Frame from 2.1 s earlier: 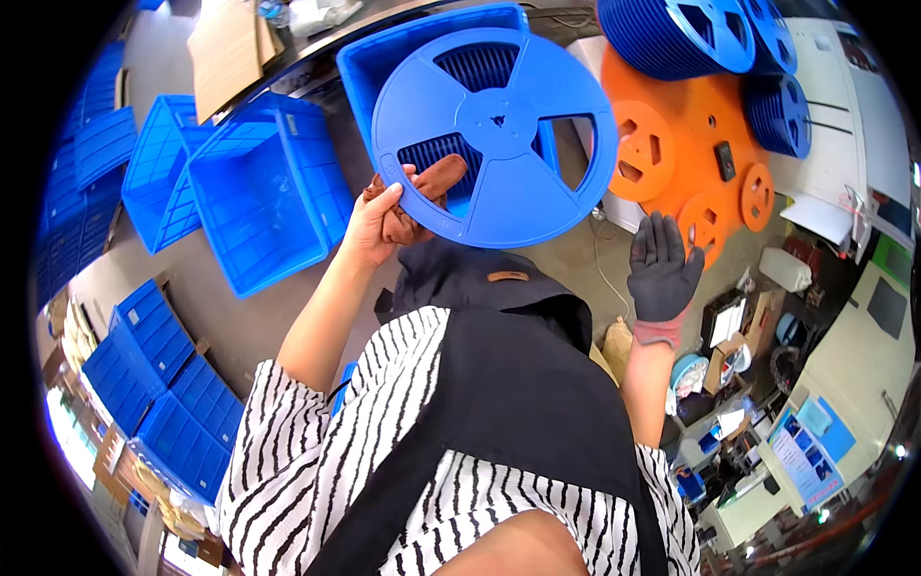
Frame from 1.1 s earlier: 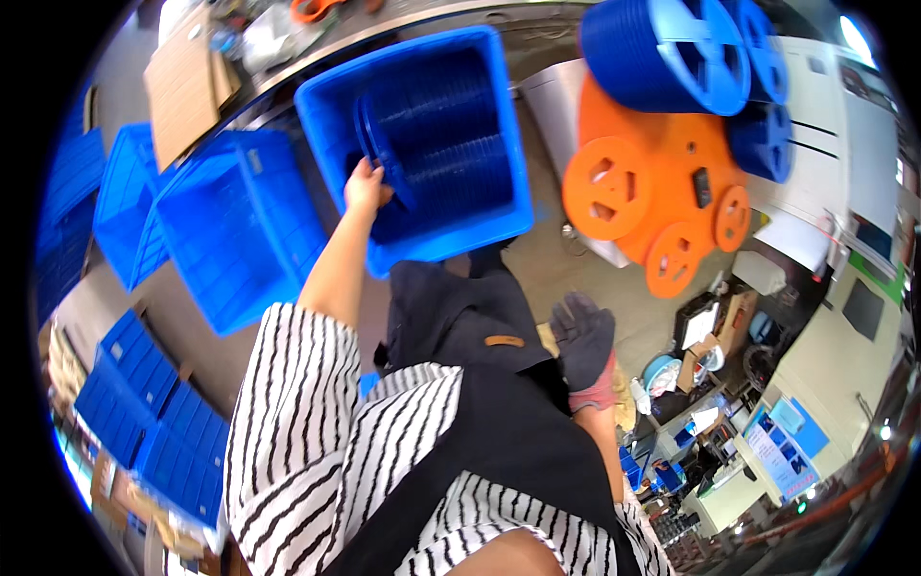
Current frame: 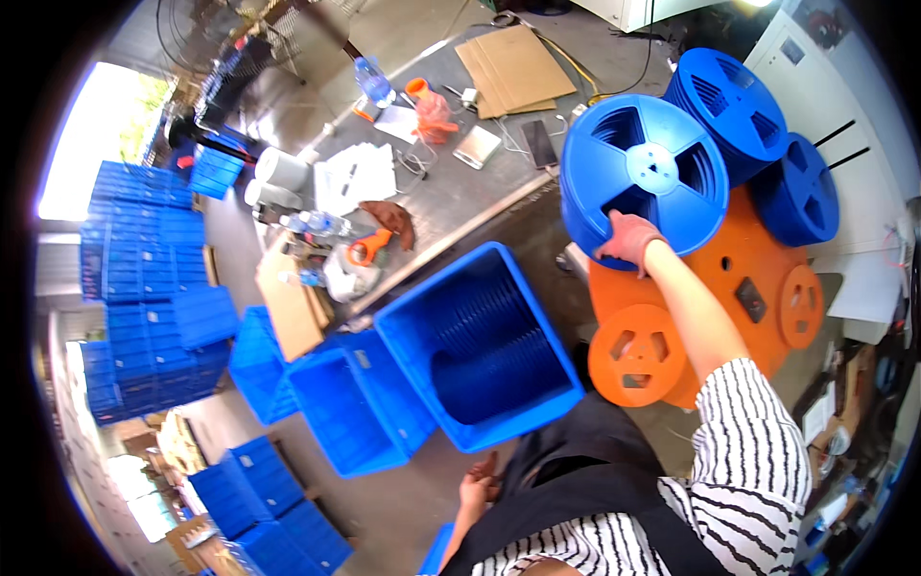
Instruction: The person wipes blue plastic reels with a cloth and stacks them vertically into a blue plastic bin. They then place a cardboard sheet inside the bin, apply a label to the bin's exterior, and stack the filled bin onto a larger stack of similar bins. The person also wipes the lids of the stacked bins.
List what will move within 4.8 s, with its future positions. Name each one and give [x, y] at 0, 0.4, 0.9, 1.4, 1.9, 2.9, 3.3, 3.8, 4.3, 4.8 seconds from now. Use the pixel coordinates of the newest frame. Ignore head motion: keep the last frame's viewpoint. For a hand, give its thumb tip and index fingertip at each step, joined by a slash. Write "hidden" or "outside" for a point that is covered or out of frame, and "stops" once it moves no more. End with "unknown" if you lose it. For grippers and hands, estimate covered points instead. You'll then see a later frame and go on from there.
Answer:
brown cloth: [486, 469] [471, 464] [467, 465] [443, 504] [451, 460] [370, 459] [404, 464] [411, 503] [421, 490] [395, 490]
stack of blue reels: [648, 170] [636, 182] [659, 207] [673, 231] [714, 300] [476, 468] [481, 471] [492, 462] [491, 466] [523, 471]
blue plastic reel: hidden hidden hidden hidden hidden [446, 483] [448, 485] [460, 476] [448, 486] [394, 436]
left hand: [490, 483]/[486, 468] [477, 473]/[474, 454] [469, 475]/[470, 461] [446, 512]/[443, 495] [454, 474]/[452, 458] [407, 485]/[385, 467] [433, 497]/[418, 481] [416, 520]/[413, 510] [430, 515]/[433, 508] [384, 494]/[385, 479]
right hand: [602, 257]/[615, 229] [598, 269]/[605, 267] [614, 287]/[621, 274] [605, 285]/[618, 251] [649, 315]/[654, 299] [518, 537]/[494, 506] [515, 546]/[490, 502] [524, 525]/[506, 506] [517, 520]/[504, 506] [544, 506]/[531, 486]

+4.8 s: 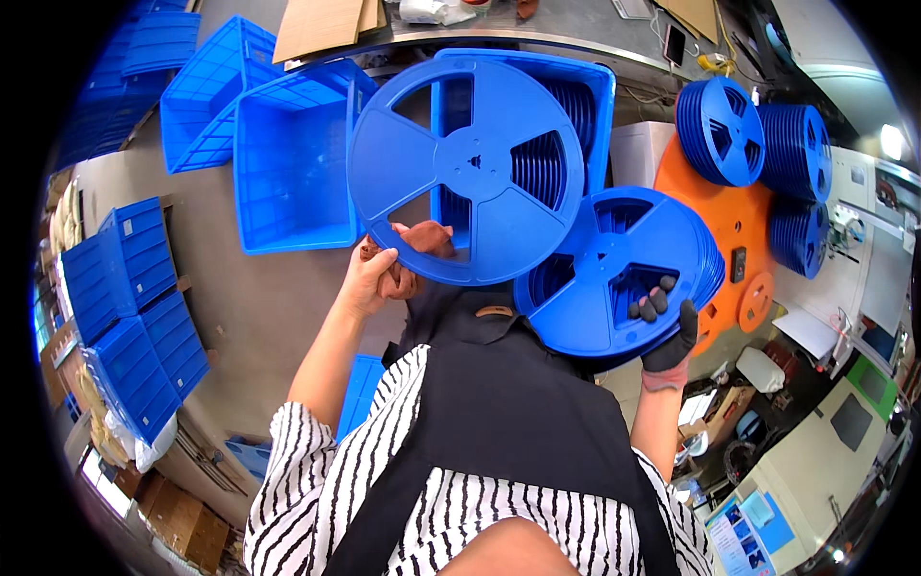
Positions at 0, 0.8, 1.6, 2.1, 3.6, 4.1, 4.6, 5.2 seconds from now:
brown cloth: [416, 251] [461, 164] [503, 175] [529, 244] [445, 175] [459, 185] [542, 203] [487, 250]
stack of blue reels: [616, 274] [631, 251] [639, 243] [609, 265] [628, 260] [634, 260] [635, 234] [606, 260]
blue plastic reel: [471, 164] [465, 124] hidden hidden hidden hidden hidden hidden
blue plastic reel: hidden hidden [638, 238] [606, 257] [448, 134] [477, 147] hidden hidden
blue plastic reel: hidden hidden hidden hidden hidden hidden [634, 227] [578, 237]
left hand: [397, 251]/[402, 230] [451, 161]/[453, 152] [486, 204]/[503, 171] [504, 306]/[536, 283] [437, 167]/[440, 162] [462, 175]/[461, 163] [501, 262]/[534, 237] [476, 288]/[491, 275]
right hand: [692, 305]/[668, 283] [688, 286]/[667, 269] [725, 314]/[707, 274] [708, 319]/[684, 291] [679, 288]/[658, 276] [684, 300]/[664, 284] [723, 325]/[709, 300] [704, 281]/[673, 246]

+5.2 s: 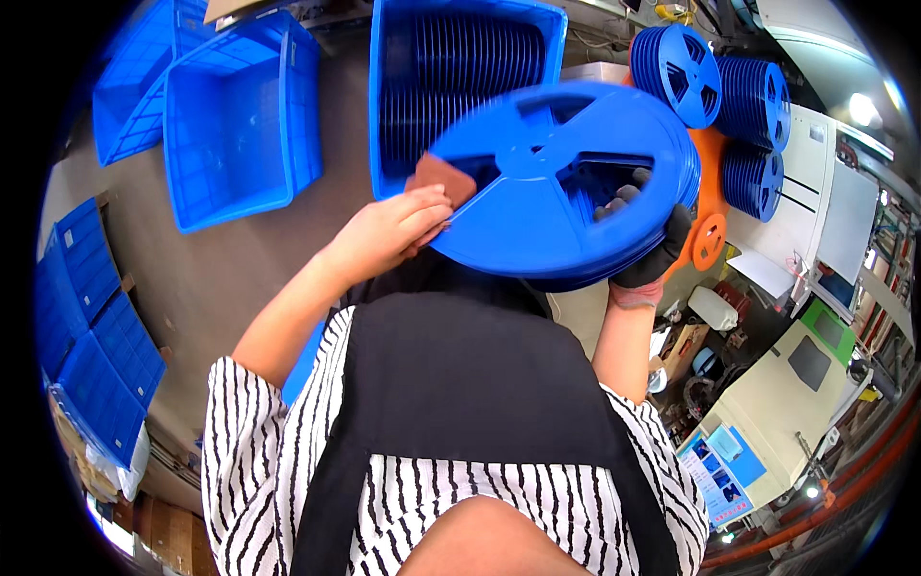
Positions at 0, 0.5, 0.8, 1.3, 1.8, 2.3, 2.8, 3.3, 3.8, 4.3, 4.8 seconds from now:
brown cloth: [440, 181] [361, 197] [366, 171] [394, 106] [395, 123] [490, 182] [455, 232] [379, 190] [391, 116] [390, 112] [515, 129]
stack of blue reels: [573, 187] [591, 201] [581, 200] [596, 203] [610, 201] [597, 204] [590, 233] [592, 239] [609, 227] [616, 214] [633, 179]
blue plastic reel: [544, 161] [444, 104] [433, 96] [401, 66] [419, 67] hidden hidden hidden hidden hidden hidden
blue plastic reel: hidden hidden hidden hidden hidden [595, 196] [530, 160] [457, 117] [394, 83] [397, 82] hidden
left hand: [429, 224]/[446, 208] [341, 194]/[350, 171] [347, 171]/[355, 154] [384, 105]/[388, 101] [402, 122]/[392, 98] [473, 243]/[511, 225] [415, 227]/[440, 209] [359, 187]/[372, 162] [379, 117]/[388, 106] [390, 107]/[392, 91] [469, 185]/[498, 149]
right hand: [680, 210]/[645, 173] [660, 224]/[636, 204] [649, 223]/[628, 207] [648, 229]/[628, 216] [673, 256]/[658, 232] [686, 297]/[672, 286] [680, 254]/[649, 210] [647, 266]/[628, 238] [652, 262]/[634, 237] [659, 250]/[640, 230] [709, 288]/[701, 244]

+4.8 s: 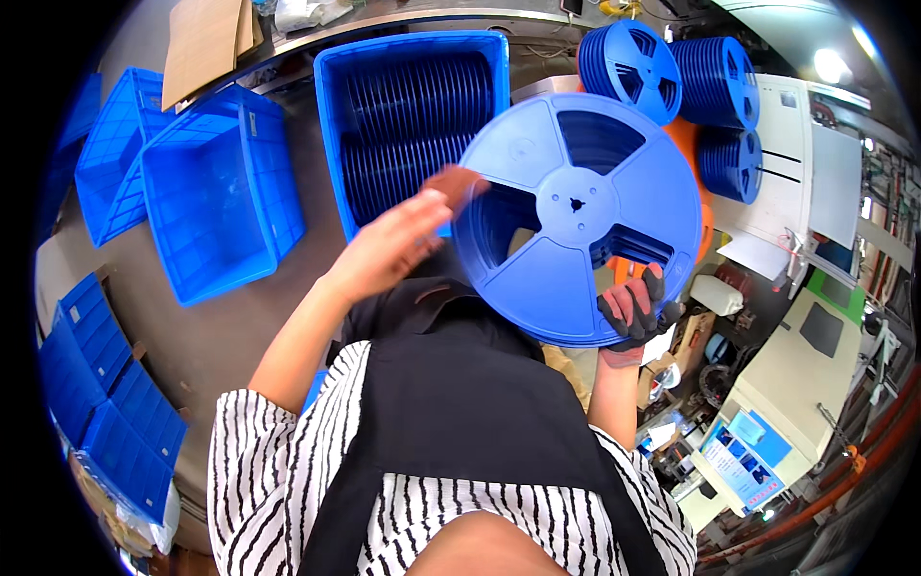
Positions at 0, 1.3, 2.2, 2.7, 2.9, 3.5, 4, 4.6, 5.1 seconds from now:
brown cloth: [452, 189] [426, 216] [371, 310] [334, 291] [341, 263] [347, 188] [357, 221] [348, 223] [402, 280]
stack of blue reels: [578, 213] [497, 244] [551, 227] [539, 261] [544, 256] [566, 254] [567, 244] [569, 228] [517, 266]
blue plastic reel: [577, 206] [484, 237] [423, 179] [389, 178] [373, 173] [338, 132] hidden hidden hidden
blue plastic reel: hidden hidden hidden hidden hidden hidden hidden [568, 223] [514, 258]
left hand: [420, 251]/[438, 214] [442, 227]/[448, 189] [372, 274]/[383, 260] [322, 259]/[336, 246] [329, 228]/[338, 219] [336, 159]/[337, 160] [343, 193]/[350, 196] [351, 231]/[341, 231] [400, 319]/[419, 304]
right hand: [674, 308]/[658, 266] [639, 323]/[584, 286] [623, 224]/[588, 194] [600, 251]/[580, 237] [603, 259]/[581, 242] [608, 263]/[592, 250] [607, 260]/[591, 243] [671, 331]/[658, 294] [656, 351]/[633, 313]

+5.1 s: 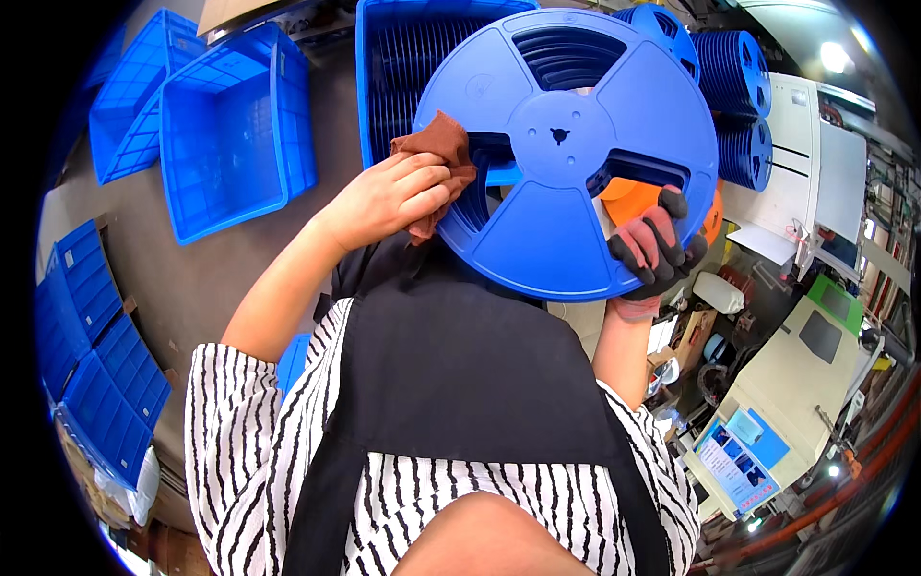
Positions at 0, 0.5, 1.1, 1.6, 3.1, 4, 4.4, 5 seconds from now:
brown cloth: [437, 161] [446, 198] [367, 171] [361, 117] [474, 128] [369, 168] [357, 125] [352, 84]
stack of blue reels: [563, 147] [612, 176] [594, 196] [592, 192] [577, 136] [597, 157] [585, 171] [605, 171]
blue plastic reel: [560, 138] [528, 134] [437, 112] [364, 90] hidden hidden hidden hidden
blue plastic reel: hidden hidden hidden hidden [574, 128] [440, 97] [367, 99] [361, 74]
left hand: [427, 209]/[453, 186] [409, 216]/[432, 190] [358, 169]/[363, 146] [356, 112]/[352, 98] [445, 201]/[488, 171] [342, 163]/[353, 147] [349, 127]/[349, 119] [355, 78]/[350, 86]
right hand: [702, 242]/[678, 199] [686, 183]/[651, 151] [647, 206]/[622, 187] [637, 203]/[614, 190] [704, 211]/[675, 167] [663, 172]/[627, 151] [645, 181]/[612, 168] [654, 183]/[626, 173]

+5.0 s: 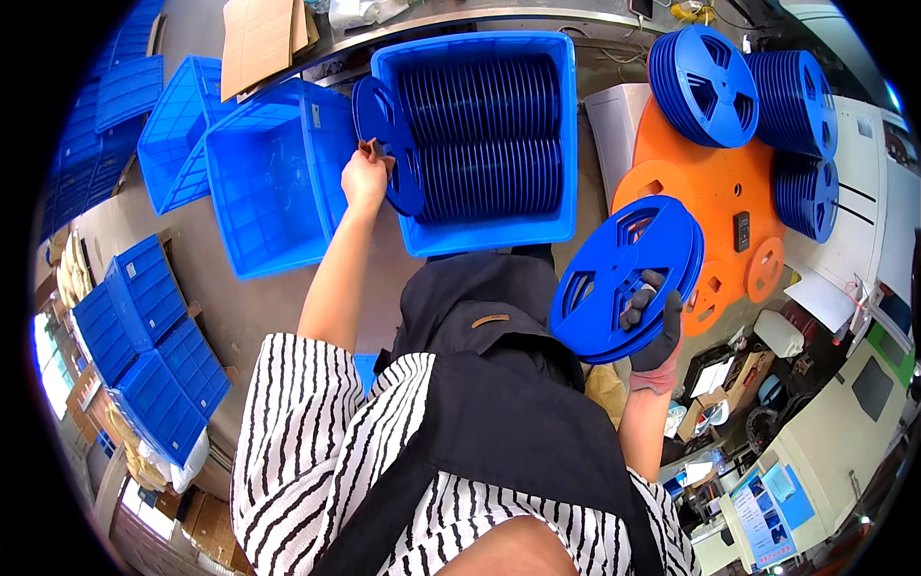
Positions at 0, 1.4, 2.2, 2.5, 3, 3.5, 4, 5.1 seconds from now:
brown cloth: [378, 157] [429, 198] [448, 273] [393, 284] [348, 253] [329, 271] [335, 274] [377, 268]
stack of blue reels: [626, 276] [579, 248] [587, 281] [645, 289] [669, 251] [694, 257] [669, 236] [604, 226]
blue plastic reel: hidden [578, 241] [514, 246] [455, 225] [391, 183] [375, 183] [385, 191] [396, 189]
left hand: [380, 152]/[377, 158] [426, 264]/[433, 229] [416, 304]/[425, 279] [368, 288]/[380, 266] [323, 271]/[327, 245] [301, 286]/[307, 259] [303, 289]/[310, 261] [365, 291]/[365, 263]
right hand: [678, 295]/[650, 278] [709, 329]/[673, 291] [708, 289]/[650, 251] [676, 304]/[661, 280] [741, 375]/[727, 330] [726, 366]/[728, 355] [726, 356]/[730, 320] [737, 337]/[693, 282]

